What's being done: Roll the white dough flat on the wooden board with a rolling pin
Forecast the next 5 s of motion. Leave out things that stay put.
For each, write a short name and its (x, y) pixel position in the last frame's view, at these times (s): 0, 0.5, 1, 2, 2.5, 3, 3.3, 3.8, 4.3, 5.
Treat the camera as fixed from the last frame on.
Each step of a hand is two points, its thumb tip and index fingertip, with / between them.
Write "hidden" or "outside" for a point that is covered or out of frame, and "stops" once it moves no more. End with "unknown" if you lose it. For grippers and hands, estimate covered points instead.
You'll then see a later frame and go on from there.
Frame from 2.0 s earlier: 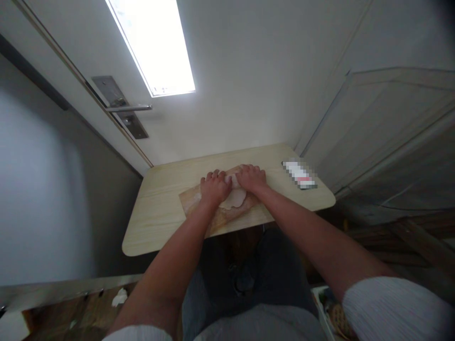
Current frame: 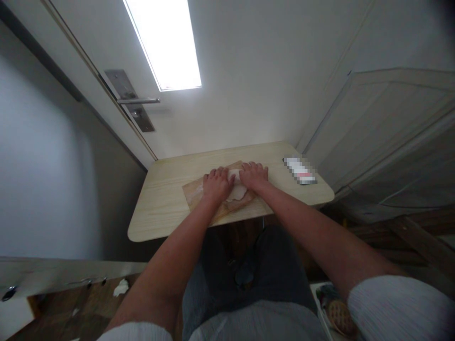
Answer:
wooden rolling pin: (236, 180) (235, 175) (234, 173) (232, 170) (233, 169) (235, 173) (237, 177) (239, 186) (234, 188) (221, 180)
left hand: (233, 176)/(229, 171) (233, 170)/(230, 169) (231, 165)/(228, 165) (227, 160)/(224, 161) (228, 163)/(226, 161) (231, 169)/(227, 165) (233, 173)/(229, 168) (235, 184)/(229, 176) (230, 190)/(225, 188) (217, 181)/(212, 175)
right hand: (242, 171)/(243, 165) (241, 166)/(243, 161) (239, 162)/(242, 157) (236, 155)/(241, 151) (237, 157)/(242, 154) (241, 163)/(244, 160) (243, 169)/(245, 164) (245, 176)/(248, 169) (241, 175)/(243, 167) (226, 166)/(230, 163)

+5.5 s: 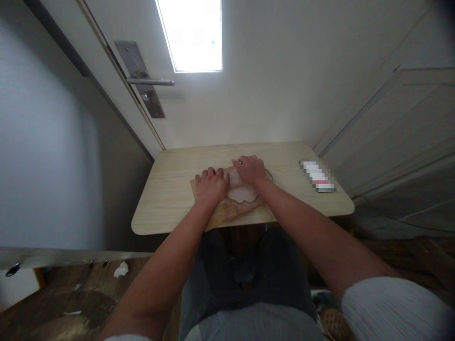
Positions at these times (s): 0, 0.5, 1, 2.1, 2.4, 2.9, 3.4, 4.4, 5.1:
wooden rolling pin: (232, 177) (230, 175) (230, 173) (229, 169) (231, 170) (229, 165) (227, 162) (234, 172) (240, 179)
left hand: (228, 175)/(222, 174) (225, 172)/(220, 173) (224, 169)/(219, 170) (224, 162)/(219, 168) (227, 164)/(222, 168) (224, 159)/(218, 166) (223, 155)/(217, 162) (231, 166)/(227, 166) (237, 177)/(232, 174)
right hand: (234, 160)/(240, 165) (234, 160)/(239, 165) (234, 158)/(239, 164) (230, 157)/(237, 161) (230, 155)/(238, 159) (225, 151)/(237, 157) (222, 148)/(235, 154) (235, 162)/(239, 158) (244, 170)/(246, 162)

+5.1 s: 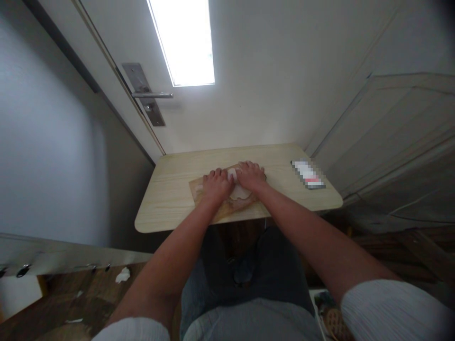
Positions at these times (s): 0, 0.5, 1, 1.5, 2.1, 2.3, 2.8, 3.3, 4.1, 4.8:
wooden rolling pin: (235, 179) (233, 176) (231, 171) (229, 167) (228, 162) (228, 162) (229, 163) (231, 169) (237, 182) (238, 179)
left hand: (232, 177)/(227, 175) (230, 172)/(226, 170) (228, 165)/(225, 167) (225, 163)/(224, 165) (223, 156)/(220, 158) (222, 155)/(220, 157) (223, 157)/(221, 159) (226, 164)/(224, 163) (234, 179)/(230, 173) (235, 180)/(232, 172)
right hand: (238, 170)/(240, 164) (236, 167)/(237, 162) (233, 160)/(236, 157) unknown

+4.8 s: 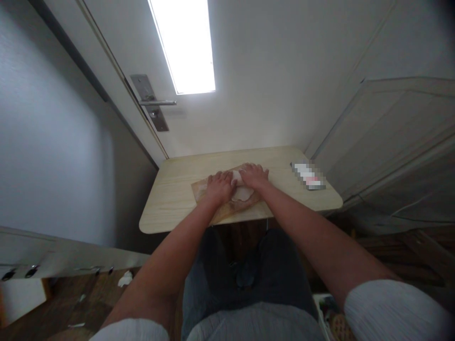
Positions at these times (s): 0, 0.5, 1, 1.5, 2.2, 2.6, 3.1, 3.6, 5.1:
wooden rolling pin: (238, 181) (235, 175) (234, 172) (236, 174) (239, 181) (242, 195) (243, 204) (244, 205) (268, 175)
left hand: (235, 181)/(232, 174) (233, 169)/(232, 164) (232, 165)/(232, 160) (233, 169)/(233, 165) (237, 180)/(234, 173) (238, 196)/(235, 185) (235, 210)/(236, 195) (235, 211)/(237, 201) (224, 179)/(216, 173)
right hand: (241, 170)/(245, 164) (237, 161)/(243, 158) unknown

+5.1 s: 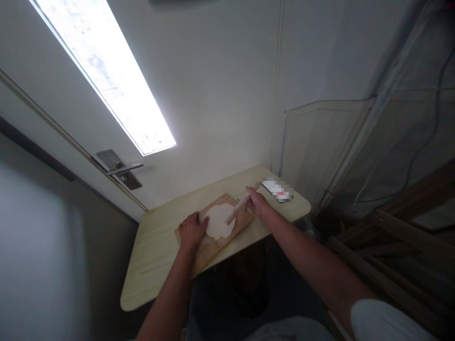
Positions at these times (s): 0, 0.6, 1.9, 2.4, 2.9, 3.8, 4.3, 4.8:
wooden rolling pin: (243, 203) (262, 213) (262, 216) (260, 204) (245, 219) (247, 225) (243, 226) (238, 228)
white dough: (220, 221) (227, 231) (221, 233) (222, 238) (210, 241) (214, 237) (213, 238) (212, 240)
left hand: (206, 218)/(198, 214) (229, 220)/(223, 212) (212, 237)/(211, 239) (216, 250)/(216, 254) (201, 249)/(200, 248) (235, 239)/(223, 222) (219, 233)/(210, 224) (220, 219)/(219, 213)
right hand: (247, 188)/(250, 194) (267, 198)/(268, 206) (270, 199)/(272, 206) (257, 187)/(260, 195) (235, 222)/(237, 220) (238, 223)/(242, 227) (243, 230)/(238, 225) (245, 236)/(239, 226)

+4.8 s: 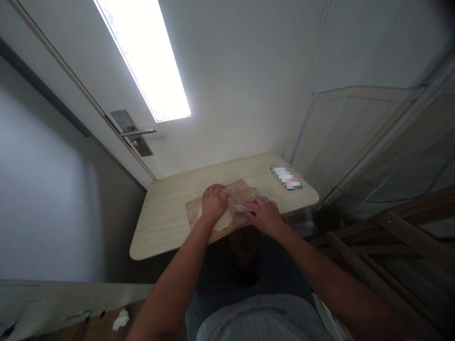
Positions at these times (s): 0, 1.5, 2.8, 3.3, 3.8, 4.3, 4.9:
wooden rolling pin: (242, 206) (242, 201) (243, 204) (244, 209) (244, 214) (248, 212) (249, 214)
white dough: (216, 212) (217, 214) (217, 214) (216, 214) (216, 210) (218, 211) (224, 218)
left hand: (225, 194)/(225, 189) (228, 184)/(226, 187) (228, 188)/(228, 183) (229, 198)/(228, 191) (228, 210)/(226, 197) (218, 206)/(211, 196) (221, 193)/(224, 193)
right hand: (248, 214)/(243, 204) (258, 197)/(260, 191) (259, 203)/(261, 197) (260, 213)/(261, 203) (260, 221)/(262, 211) (265, 221)/(266, 216) (264, 220)/(263, 213)

